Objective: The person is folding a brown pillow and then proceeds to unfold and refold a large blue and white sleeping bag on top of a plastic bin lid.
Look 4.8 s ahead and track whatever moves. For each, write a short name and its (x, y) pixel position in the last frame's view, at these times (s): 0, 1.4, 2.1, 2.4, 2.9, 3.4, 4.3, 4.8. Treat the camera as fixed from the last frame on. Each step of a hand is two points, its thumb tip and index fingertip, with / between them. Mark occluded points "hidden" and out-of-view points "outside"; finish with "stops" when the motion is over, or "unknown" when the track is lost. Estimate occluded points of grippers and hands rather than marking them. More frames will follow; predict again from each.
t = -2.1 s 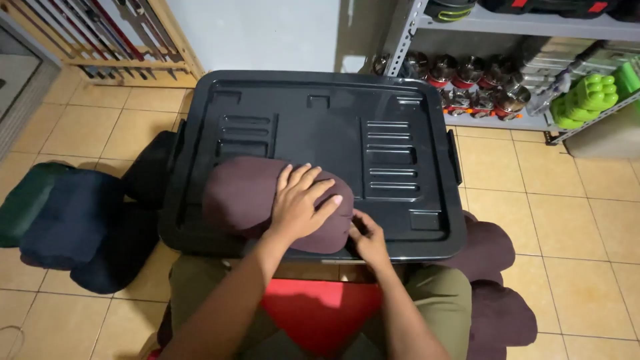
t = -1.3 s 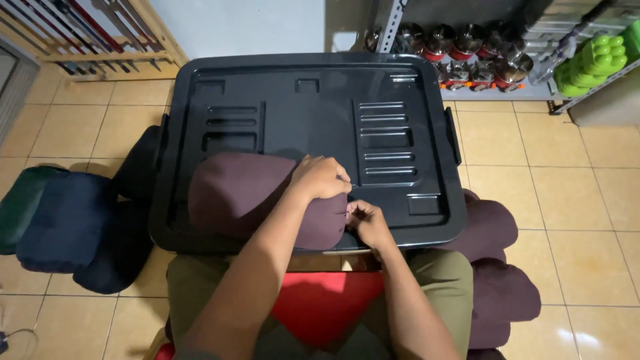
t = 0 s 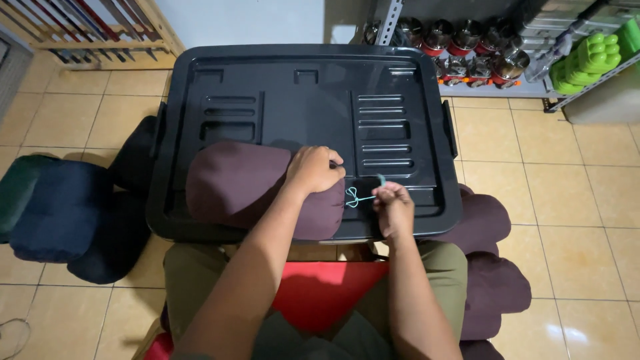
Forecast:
right hand: (381, 191)/(386, 186) (355, 199)/(356, 193) (378, 199)/(377, 192) (347, 209)/(349, 199) (342, 214)/(339, 205) (342, 210)/(341, 204) (459, 205)/(456, 195) (340, 205)/(342, 207)

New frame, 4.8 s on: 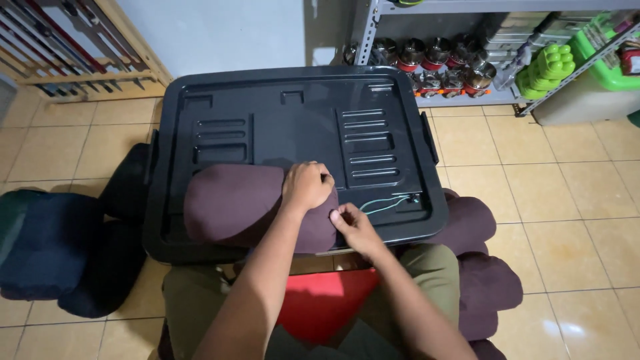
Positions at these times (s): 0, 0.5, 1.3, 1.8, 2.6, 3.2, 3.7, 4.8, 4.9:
maroon drawstring stuff sack: (260, 207) (263, 206) (267, 209) (270, 205) (284, 209) (300, 210) (307, 207) (301, 201) (311, 212)
rolled blue sleeping bag: hidden hidden hidden hidden hidden (390, 200) (391, 200) (385, 179) (391, 177)
left hand: (328, 178)/(328, 178) (344, 190)/(333, 180) (327, 165)/(328, 160) (188, 190)/(202, 198) (198, 204)/(205, 209) (202, 203)/(208, 208) (218, 200)/(224, 201) (223, 211)/(231, 211) (217, 206)/(225, 208)
right hand: (333, 215)/(335, 218) (339, 254)/(341, 250) (349, 243)/(347, 244) (338, 219)/(337, 199) (352, 212)/(344, 202) (384, 203)/(378, 198) (382, 205)/(377, 199) (382, 195)/(378, 190) (394, 182)/(387, 186)

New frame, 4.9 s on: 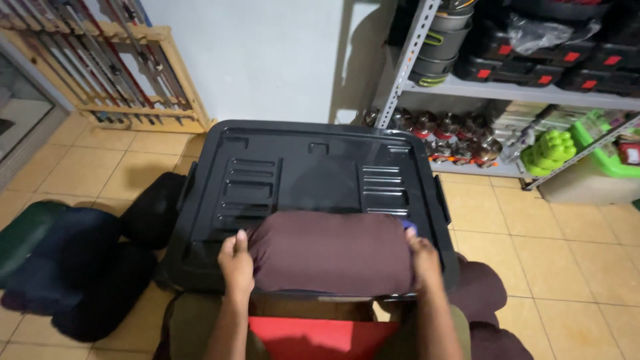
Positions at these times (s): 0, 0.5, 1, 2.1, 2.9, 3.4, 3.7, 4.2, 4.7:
maroon drawstring stuff sack: (330, 252) (330, 238) (326, 240) (321, 242) (306, 249) (315, 248) (312, 239) (297, 248) (306, 244)
rolled blue sleeping bag: (408, 227) (407, 219) (405, 229) (403, 235) (392, 253) (398, 246) (389, 225) (384, 244) (390, 231)
left hand: (241, 235)/(247, 238) (246, 233)/(251, 236) (239, 235)/(251, 243) (256, 233)/(262, 238) (222, 228)/(227, 246) (250, 228)/(254, 235) (246, 221)/(248, 224) (213, 227)/(219, 243) (240, 243)/(253, 250)
right hand: (411, 231)/(403, 235) (422, 241)/(403, 238) (399, 249)/(392, 250) (408, 236)/(404, 244) (411, 232)/(407, 247) (424, 228)/(411, 242) (387, 236)/(396, 233) (395, 230)/(396, 241) (379, 246)/(387, 245)

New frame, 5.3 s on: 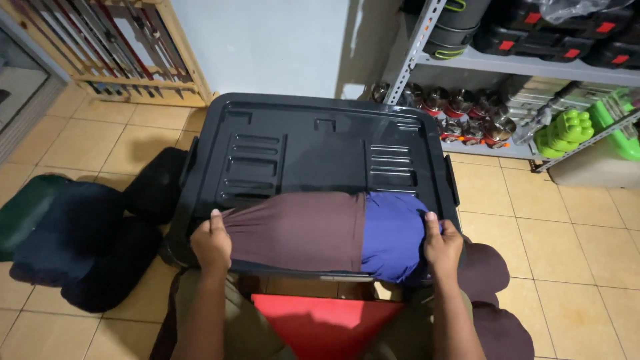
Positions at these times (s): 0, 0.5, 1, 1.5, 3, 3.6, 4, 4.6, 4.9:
maroon drawstring stuff sack: (298, 231) (309, 229) (299, 222) (287, 219) (309, 239) (316, 246) (323, 257) (317, 231) (319, 256)
rolled blue sleeping bag: (395, 237) (393, 240) (397, 243) (391, 243) (408, 148) stops
left hand: (215, 215)/(225, 231) (265, 226)/(268, 224) (239, 196)/(238, 203) (233, 190)/(231, 198) (254, 239)/(232, 224) (268, 260)/(263, 257) (258, 218)/(253, 218) (255, 227)/(255, 218) (271, 288)/(276, 263)
right hand: (430, 217)/(429, 233) (401, 233)/(423, 229) (431, 233)/(444, 239) (438, 234)/(451, 242) (424, 225)/(439, 235) (376, 272)/(384, 274) (371, 222)/(381, 224) (399, 246)/(401, 230) (387, 263)/(386, 256)

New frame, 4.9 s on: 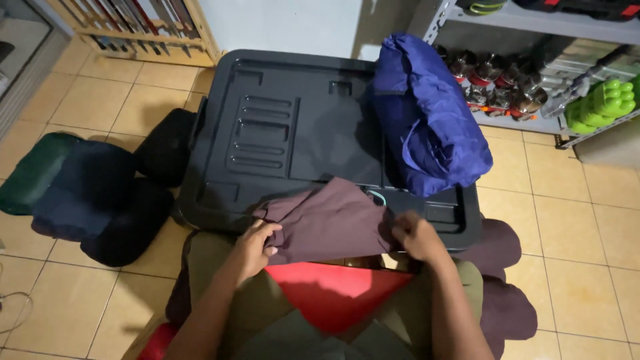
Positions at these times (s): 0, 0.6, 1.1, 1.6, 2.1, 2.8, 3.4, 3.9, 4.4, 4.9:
maroon drawstring stuff sack: (325, 225) (322, 218) (310, 168) (315, 170) (323, 178) (313, 197) (316, 196) (313, 195) (313, 198) (307, 195)
left hand: (276, 254)/(282, 231) (272, 230)/(269, 217) (222, 152)/(226, 153) (273, 200)/(268, 195) (266, 198)/(270, 195) (307, 215)/(306, 208) (301, 248)/(298, 215) (268, 228)/(273, 220) (260, 203)/(257, 199) (316, 238)/(313, 212)
right hand: (394, 234)/(393, 226) (381, 203)/(381, 193) (426, 162)/(434, 159) (377, 219)/(382, 208) (393, 210)/(398, 202) (322, 219)/(320, 199) (335, 240)/(343, 204) (368, 236)/(360, 229) (370, 210)/(377, 205) (324, 243)/(327, 212)

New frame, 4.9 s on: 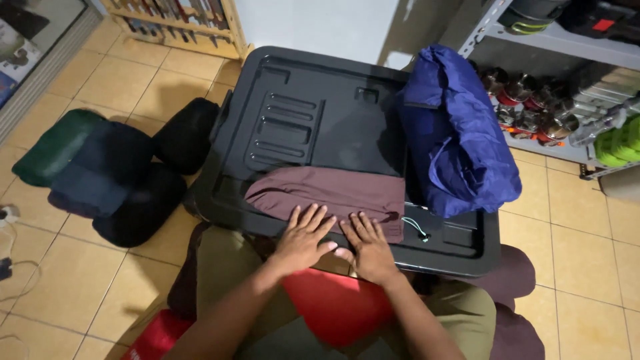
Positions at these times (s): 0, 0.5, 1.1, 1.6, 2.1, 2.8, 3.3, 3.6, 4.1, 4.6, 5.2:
maroon drawstring stuff sack: (328, 200) (330, 203) (329, 207) (332, 212) (328, 208) (316, 209) (342, 177) (348, 181) (347, 186) (346, 184) (343, 188)
left hand: (333, 244)/(331, 217) (288, 213)/(283, 197) (277, 198)/(283, 192) (291, 210)/(294, 200) (324, 215)/(315, 196) (264, 201)/(261, 192) (331, 232)/(314, 214) (336, 249)/(342, 232) (338, 245)/(345, 238) (336, 256)/(338, 245) (331, 248)/(327, 248)
right hand: (339, 250)/(346, 220) (371, 230)/(382, 211) (385, 207)/(383, 203) (373, 241)/(371, 233) (347, 237)/(358, 213) (376, 217)/(379, 197) (343, 261)/(334, 227) (356, 259)/(351, 242) (351, 251)/(352, 244) (350, 255)/(351, 254) (346, 252)/(348, 251)

